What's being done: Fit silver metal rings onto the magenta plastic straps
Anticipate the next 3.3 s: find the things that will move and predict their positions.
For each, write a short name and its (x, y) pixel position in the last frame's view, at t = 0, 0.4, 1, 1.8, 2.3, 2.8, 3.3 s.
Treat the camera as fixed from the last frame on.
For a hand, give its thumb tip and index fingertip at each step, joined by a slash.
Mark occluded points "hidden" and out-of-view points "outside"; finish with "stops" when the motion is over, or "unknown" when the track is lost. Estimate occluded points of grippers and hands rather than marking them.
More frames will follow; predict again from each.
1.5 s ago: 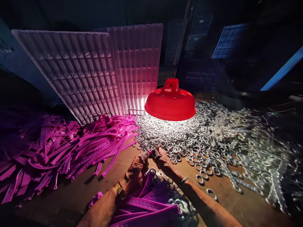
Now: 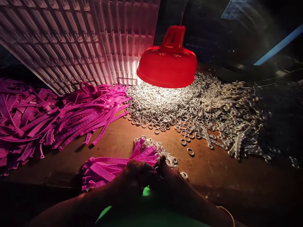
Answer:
magenta plastic strap: hidden (150, 151) (154, 152) (142, 159) hidden hidden hidden
silver metal ring: hidden hidden hidden (155, 146) (155, 157) (155, 167) (155, 176)
left hand: (161, 174)/(157, 186) (155, 165)/(148, 175) (162, 166)/(154, 172) (150, 154)/(147, 163) (155, 170)/(149, 181) (157, 185)/(151, 200) (158, 188)/(143, 197)
right hand: (153, 180)/(152, 178) (156, 180)/(152, 170) unknown

